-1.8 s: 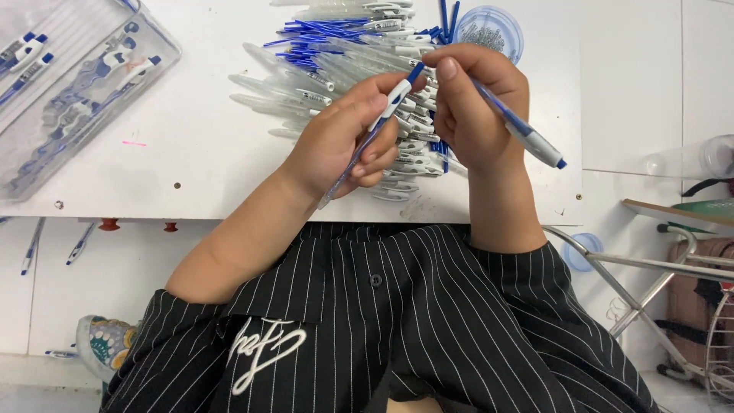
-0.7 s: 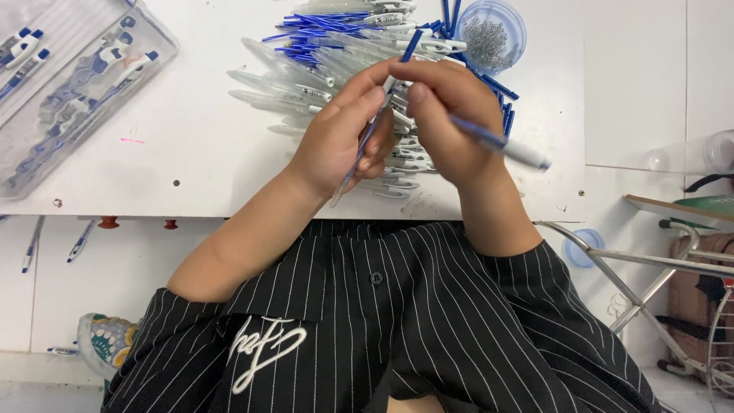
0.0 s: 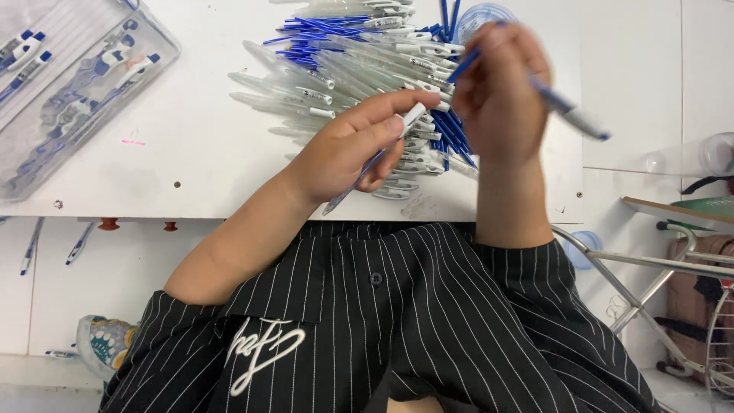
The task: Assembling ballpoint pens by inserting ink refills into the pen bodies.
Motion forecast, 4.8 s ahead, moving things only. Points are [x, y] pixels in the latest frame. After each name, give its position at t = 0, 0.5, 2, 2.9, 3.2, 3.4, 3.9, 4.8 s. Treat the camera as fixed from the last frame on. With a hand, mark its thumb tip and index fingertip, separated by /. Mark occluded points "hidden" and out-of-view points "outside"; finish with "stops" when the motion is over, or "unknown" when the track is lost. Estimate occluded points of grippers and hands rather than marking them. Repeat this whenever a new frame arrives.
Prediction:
blue and white ballpoint pen: [550, 99] [511, 84] [579, 87] [431, 91] [400, 96] [436, 86] [473, 90] [503, 114]
clear pen body with white clip: [374, 158] [365, 121] [499, 71] hidden hidden hidden hidden hidden
thin blue ink refill: [366, 168] [371, 132] [390, 79] hidden hidden hidden hidden hidden
left hand: [398, 124]/[430, 97] [346, 84]/[347, 66] [375, 84]/[387, 48] [290, 10]/[294, 5] [151, 9]/outside [88, 56]/[79, 53] [77, 44]/[64, 55] [295, 33]/[300, 1]
right hand: [483, 36]/[476, 52] [462, 75]/[475, 88] [483, 47]/[474, 65] [393, 71]/[397, 52] [366, 79]/[376, 42] [399, 61]/[405, 27] [428, 58]/[436, 41] [436, 73]/[425, 45]

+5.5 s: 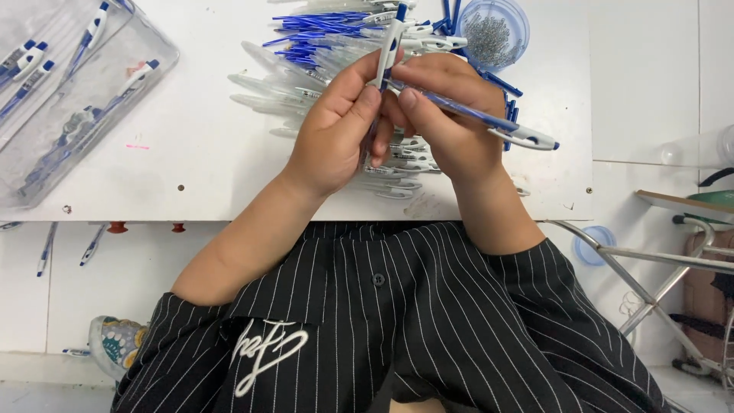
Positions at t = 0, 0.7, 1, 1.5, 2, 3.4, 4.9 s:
blue and white ballpoint pen: [476, 115] [493, 104] [523, 87] [463, 135] [518, 127] [374, 40] [659, 63]
clear pen body with white clip: [378, 92] [366, 145] [364, 143] [367, 136] [381, 160] [303, 107] [641, 8]
blue pen plunger: [401, 13] [413, 75] [421, 61] [406, 46] [434, 93] hidden hidden
left hand: [378, 88]/[400, 51] [381, 137]/[417, 86] [378, 135]/[415, 79] [386, 135]/[400, 65] [400, 161]/[429, 93] [316, 105]/[324, 36] [510, 27]/[510, 28]
right hand: [406, 95]/[400, 74] [420, 73]/[400, 73] [462, 48]/[424, 39] [402, 96]/[390, 63] [456, 57]/[439, 74] [348, 9]/[350, 18] outside

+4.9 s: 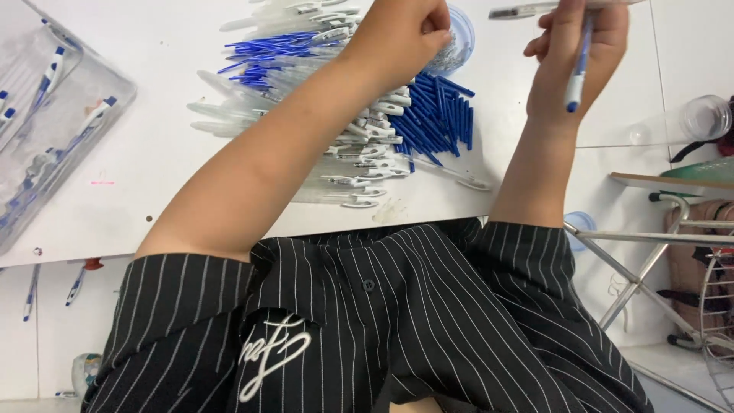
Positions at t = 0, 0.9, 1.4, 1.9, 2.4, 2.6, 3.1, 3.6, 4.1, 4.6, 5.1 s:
blue and white ballpoint pen: [581, 57] [328, 165] [435, 132] [482, 126] [432, 82] [434, 80] [423, 80] [410, 96] [409, 108] [423, 81] [468, 56]
clear pen body with white clip: hidden hidden hidden hidden [361, 53] [330, 72] [328, 73] [333, 81] [325, 78] [341, 103] [341, 114]
blue pen plunger: hidden hidden hidden hidden outside outside [343, 6] [333, 13] [332, 9] [363, 40] [377, 47]
left hand: [445, 36]/[445, 37] [5, 76]/outside [63, 142]/[47, 135] unknown
right hand: outside [306, 147]/[307, 129] [422, 89]/[419, 93] [458, 60]/[458, 64] [364, 34]/[355, 41] [388, 34]/[345, 20] [405, 40]/[349, 22] [344, 69]/[348, 65] [351, 70]/[347, 68] [365, 40]/[356, 31] [389, 23]/[383, 36]

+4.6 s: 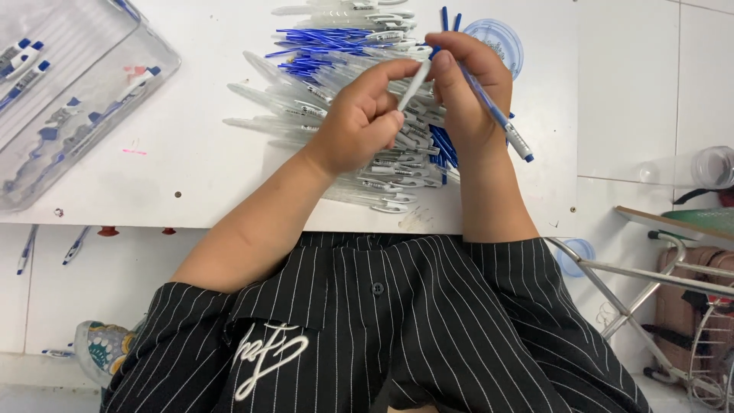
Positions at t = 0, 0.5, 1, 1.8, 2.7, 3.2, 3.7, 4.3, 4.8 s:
blue and white ballpoint pen: [487, 103] [539, 87] [494, 111] [492, 118] [579, 97] [512, 123] [508, 126] [594, 86] [602, 89]
clear pen body with white clip: [398, 111] [396, 122] [373, 114] [372, 111] [371, 105] [366, 102] [431, 78] [514, 36] [517, 49]
blue pen plunger: [434, 53] [447, 62] [423, 30] [412, 24] [504, 68] hidden hidden hidden hidden
thin blue ink refill: hidden hidden [361, 137] [361, 139] [362, 130] [364, 117] [413, 81] [424, 74] [411, 56]
left hand: [400, 116]/[421, 70] [397, 126]/[429, 72] [383, 107]/[414, 47] [381, 115]/[406, 41] [380, 113]/[407, 41] [366, 80]/[389, 31] [383, 62]/[382, 76] [397, 82]/[410, 94] [382, 69]/[392, 81]
right hand: [439, 54]/[427, 42] [466, 41]/[454, 51] [429, 74]/[414, 53] [463, 58]/[434, 37] [514, 48]/[517, 59] [462, 91]/[469, 86] [441, 74]/[435, 63] [587, 8]/[538, 23] [575, 9]/[527, 32]

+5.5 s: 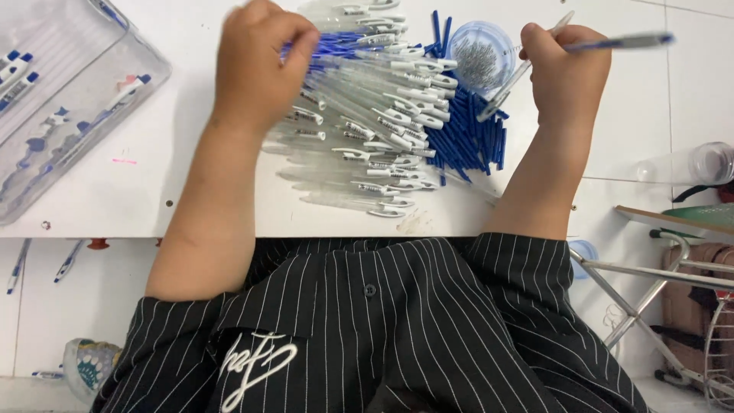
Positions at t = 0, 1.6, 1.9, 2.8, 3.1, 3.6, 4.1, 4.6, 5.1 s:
blue and white ballpoint pen: [608, 44] [461, 91] [538, 83] [443, 100] [429, 112] [463, 103] [488, 90] [444, 110] [418, 134]
clear pen body with white clip: hidden hidden hidden [364, 89] [363, 86] [363, 109] [360, 124] [350, 100] [349, 93]
blue pen plunger: hidden hidden hidden [377, 18] [376, 19] [393, 50] [402, 69] [368, 32] [360, 29]
thin blue ink refill: hidden hidden hidden [361, 108] [361, 102] [358, 117] [355, 131] [345, 120] [348, 115]
left hand: [313, 33]/[314, 38] [38, 101]/[19, 98] unknown
right hand: [530, 37]/[528, 59] [402, 66]/[434, 51] [486, 19]/[495, 35] [382, 83]/[380, 75] [376, 82]/[373, 82] [417, 54]/[394, 34] [429, 40]/[418, 48] [384, 89]/[377, 81] [366, 98]/[355, 87]

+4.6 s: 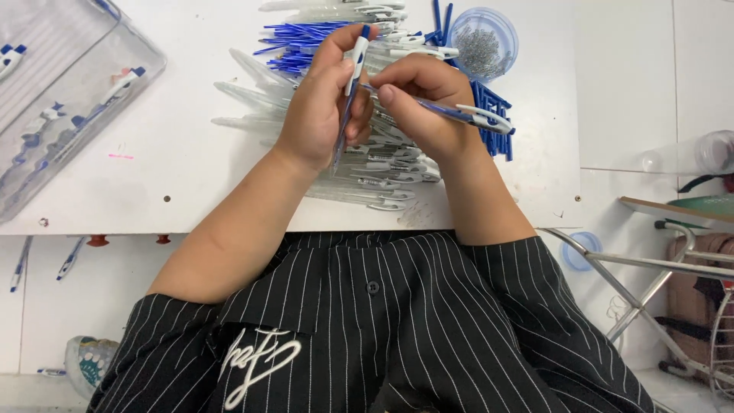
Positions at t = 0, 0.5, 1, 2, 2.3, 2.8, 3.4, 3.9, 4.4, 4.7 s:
blue and white ballpoint pen: [445, 110] [419, 135] [430, 116] [484, 87] [477, 104] [441, 137] [580, 85] [487, 117] [530, 81] [561, 85]
clear pen body with white clip: [349, 101] [348, 94] [350, 101] [368, 128] [354, 116] [356, 104] [369, 136] [388, 97] [463, 36] [497, 33]
blue pen plunger: [366, 31] [358, 27] [363, 32] [415, 65] [387, 32] [375, 23] [497, 61] hidden hidden hidden
thin blue ink refill: [344, 120] [347, 116] [349, 111] [364, 134] [351, 124] [357, 136] [364, 150] [395, 102] [391, 69] [400, 65]
left hand: [351, 65]/[380, 32] [349, 62]/[364, 26] [349, 64]/[371, 32] [381, 95]/[413, 80] [361, 77]/[392, 51] [358, 75]/[378, 38] [379, 96]/[401, 79] [344, 66]/[340, 60] [370, 67]/[380, 70] [366, 65]/[377, 71]
right hand: [383, 90]/[376, 82] [365, 99]/[353, 88] [377, 90]/[369, 85] [437, 41]/[419, 47] [440, 61]/[397, 52] [394, 92]/[377, 62] [518, 35]/[511, 44] [424, 105]/[430, 67] [485, 18]/[465, 27] [533, 13]/[505, 27]

